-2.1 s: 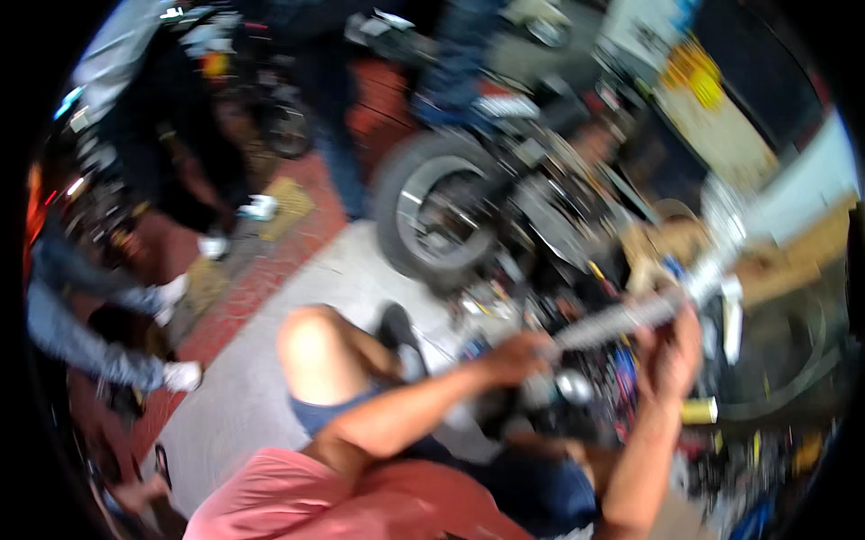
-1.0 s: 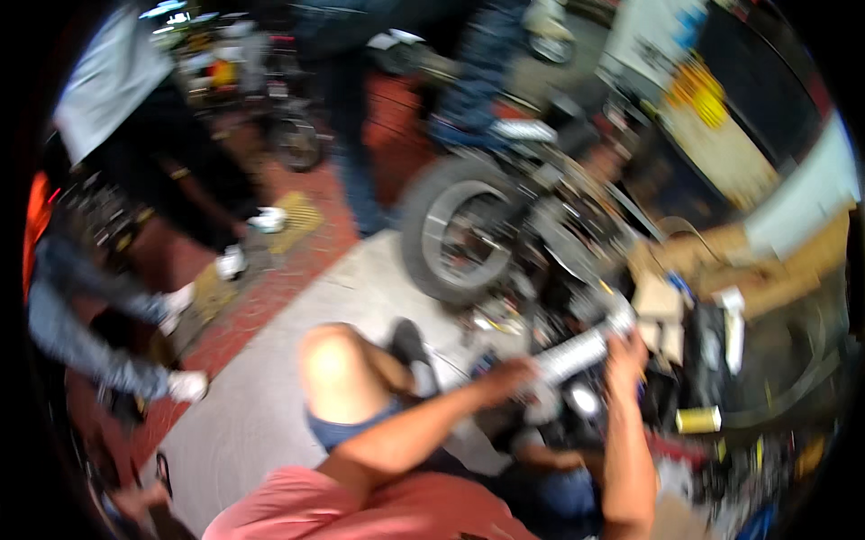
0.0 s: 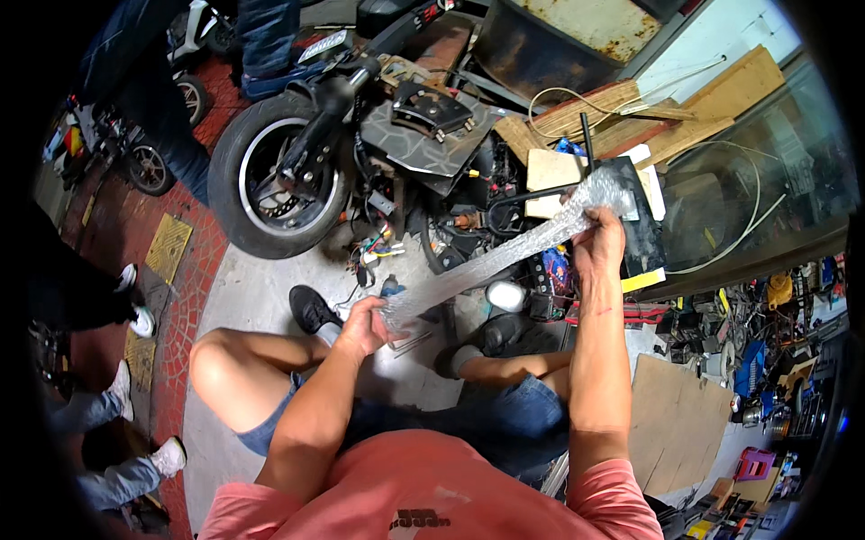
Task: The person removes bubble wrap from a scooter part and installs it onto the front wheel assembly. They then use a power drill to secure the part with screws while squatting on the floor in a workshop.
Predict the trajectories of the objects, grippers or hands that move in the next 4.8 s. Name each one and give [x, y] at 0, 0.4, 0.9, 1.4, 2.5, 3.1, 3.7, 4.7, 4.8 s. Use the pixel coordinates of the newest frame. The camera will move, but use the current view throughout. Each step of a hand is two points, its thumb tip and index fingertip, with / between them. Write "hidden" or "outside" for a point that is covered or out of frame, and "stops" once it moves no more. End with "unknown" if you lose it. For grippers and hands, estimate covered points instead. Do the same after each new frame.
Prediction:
clear bubble wrap sleeve: [500, 256] [434, 259] [324, 298] hidden [364, 275] [372, 280] [472, 100] [421, 69] [426, 87]
left hand: [382, 299]/[404, 297] [314, 262]/[328, 270] [266, 266]/[269, 274] [285, 265]/[286, 266] [365, 241]/[374, 258] [325, 218]/[373, 237] outside outside [460, 14]/[445, 5]
right hand: [589, 206]/[585, 189] [559, 229]/[553, 227] [415, 273]/[426, 283] [419, 323]/[424, 304] [403, 265]/[385, 276] [353, 269]/[325, 281] [374, 157]/[405, 128] [430, 87]/[433, 84] [431, 89]/[436, 86]

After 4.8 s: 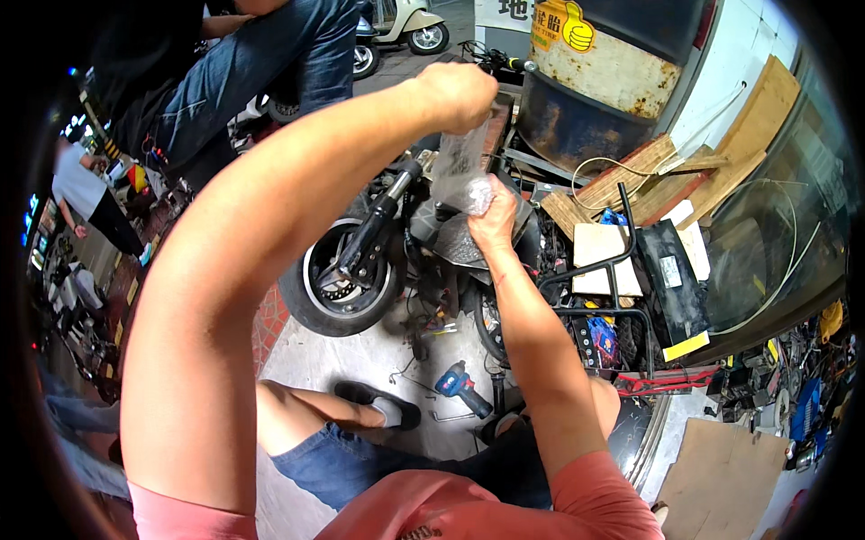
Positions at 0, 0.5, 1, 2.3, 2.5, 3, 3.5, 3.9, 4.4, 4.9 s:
clear bubble wrap sleeve: [462, 186] [469, 188] [464, 197] [485, 113] [461, 110] [475, 114] [452, 116] [459, 129] [481, 133] [499, 146]
left hand: [481, 115]/[469, 106] [472, 151]/[466, 148] [468, 162]/[462, 164] outside/[437, 2] outside/[435, 6] outside outside outside outside [530, 18]/[532, 24]
right hand: [468, 186]/[473, 182] [478, 176]/[483, 171] [468, 180]/[475, 170] [468, 178]/[473, 184] [471, 182]/[474, 183] [470, 185]/[474, 187] [454, 207]/[464, 189] [466, 232]/[471, 202] [467, 240]/[474, 205] [443, 246]/[475, 208]

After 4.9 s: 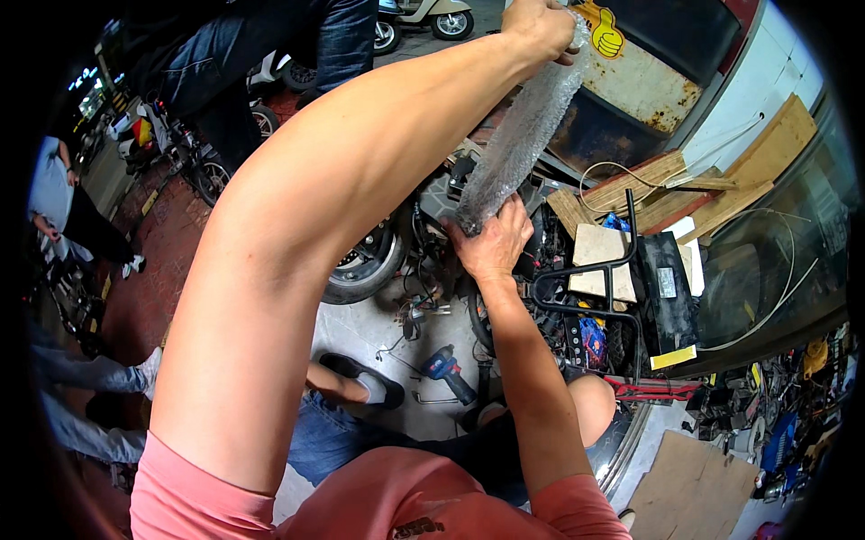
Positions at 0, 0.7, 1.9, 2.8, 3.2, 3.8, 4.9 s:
clear bubble wrap sleeve: [522, 132] [561, 265] [536, 174] [519, 174] [520, 172] [512, 165] hidden
left hand: [571, 16]/[571, 22] [487, 160]/[503, 163] [456, 213]/[481, 231] [460, 214]/[488, 244] [461, 212]/[490, 239] [463, 212]/[491, 235] [457, 212]/[482, 236]
right hand: [451, 225]/[488, 191] [466, 204]/[497, 188] [509, 167]/[495, 134] [503, 147]/[502, 114] [495, 138]/[508, 121] [505, 103]/[507, 116] [471, 343]/[483, 350]

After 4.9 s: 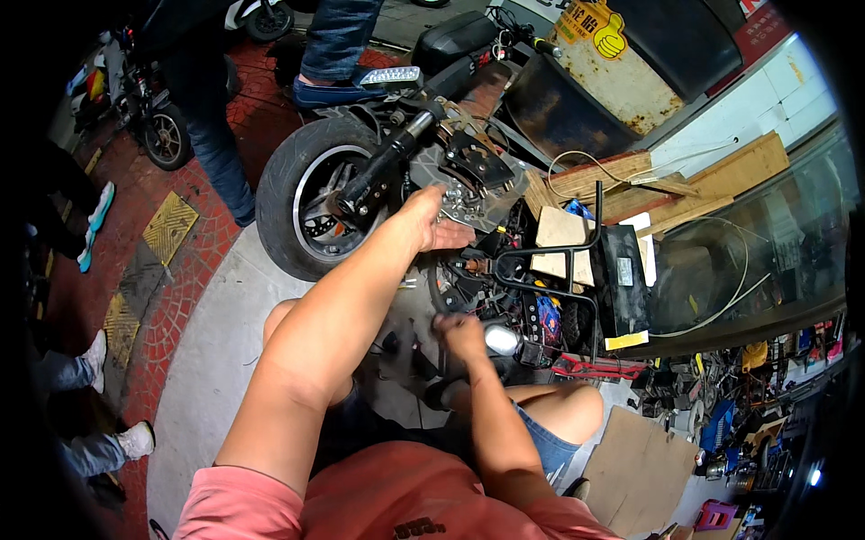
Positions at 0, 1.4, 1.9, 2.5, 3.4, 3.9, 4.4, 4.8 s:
handful of silver screws and nuts: [457, 205] [448, 201] [449, 224] [458, 198] stops
small metal bolt: hidden [472, 210] [463, 230] [507, 238] [519, 247] [498, 246] [474, 256] [469, 212]
left hand: [443, 185]/[465, 212] [444, 184]/[458, 210] [453, 202]/[459, 230] [428, 173]/[424, 182] [423, 160]/[416, 152] [444, 177]/[437, 160] [468, 253]/[470, 259] [446, 243]/[449, 244]
right hand: [440, 319]/[450, 326] [480, 218]/[481, 210] [471, 235]/[472, 226] [515, 242]/[518, 239] [523, 254]/[522, 250] [499, 251]/[497, 251] [478, 253]/[476, 253] [483, 231]/[476, 212]

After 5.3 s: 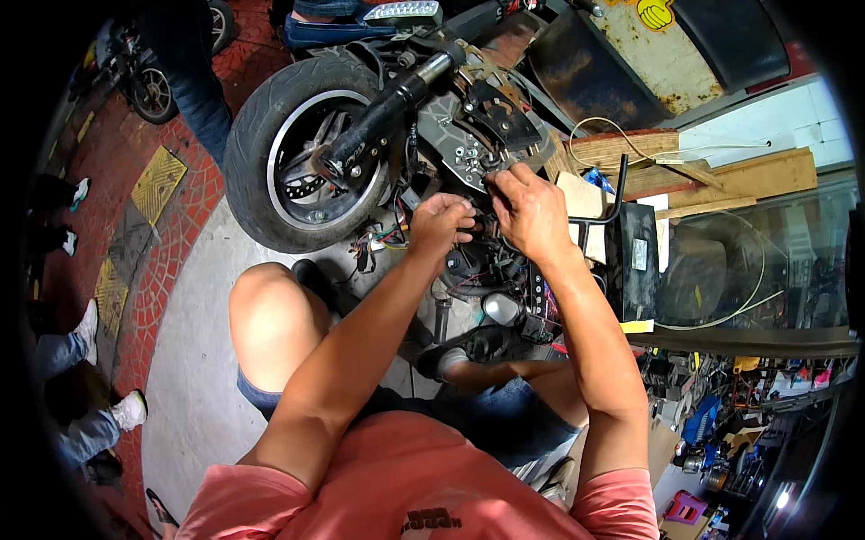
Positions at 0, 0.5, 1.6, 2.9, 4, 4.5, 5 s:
small metal bolt: [489, 180] [538, 186] hidden hidden hidden hidden hidden
right hand: [499, 197]/[499, 182] [533, 191]/[541, 186] [495, 206]/[481, 192] [487, 199]/[489, 178] [485, 198]/[482, 178] [486, 194]/[488, 169] [488, 193]/[488, 173]

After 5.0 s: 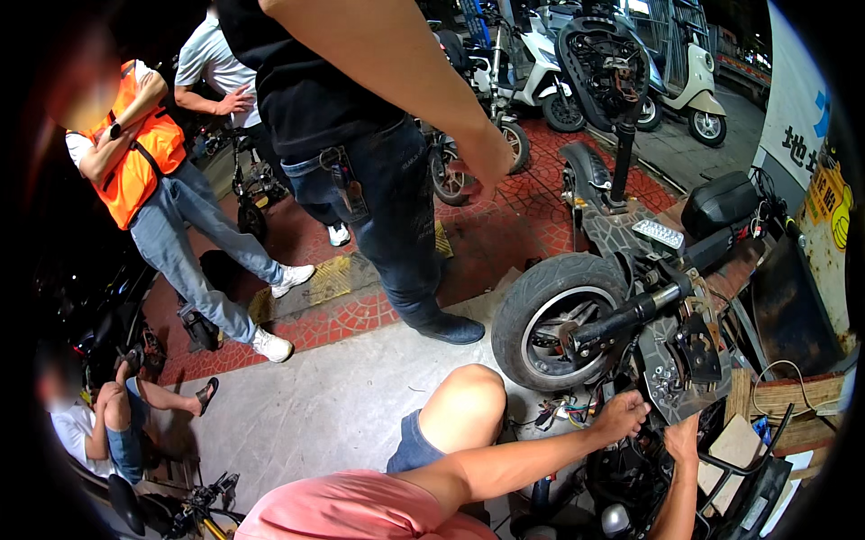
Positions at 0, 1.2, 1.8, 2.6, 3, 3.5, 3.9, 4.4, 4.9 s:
left hand: [649, 405]/[643, 415] [649, 410]/[641, 417] [645, 408]/[640, 414] [643, 406]/[640, 411] [644, 407]/[639, 411] [645, 407]/[640, 411] [641, 406]/[633, 403] [662, 396]/[662, 386] [664, 390]/[663, 384]

